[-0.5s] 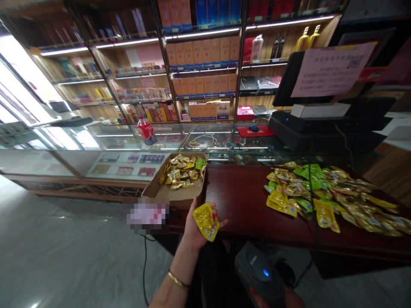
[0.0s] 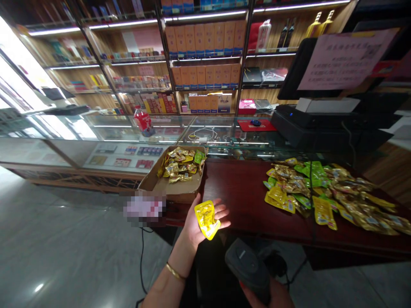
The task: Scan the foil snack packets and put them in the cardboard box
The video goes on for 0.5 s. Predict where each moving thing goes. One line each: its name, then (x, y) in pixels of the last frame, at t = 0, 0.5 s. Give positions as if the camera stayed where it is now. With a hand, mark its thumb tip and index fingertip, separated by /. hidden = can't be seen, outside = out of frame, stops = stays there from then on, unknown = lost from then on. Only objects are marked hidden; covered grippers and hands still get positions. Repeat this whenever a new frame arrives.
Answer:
left hand: (201, 195)/(219, 201) (209, 195)/(227, 204)

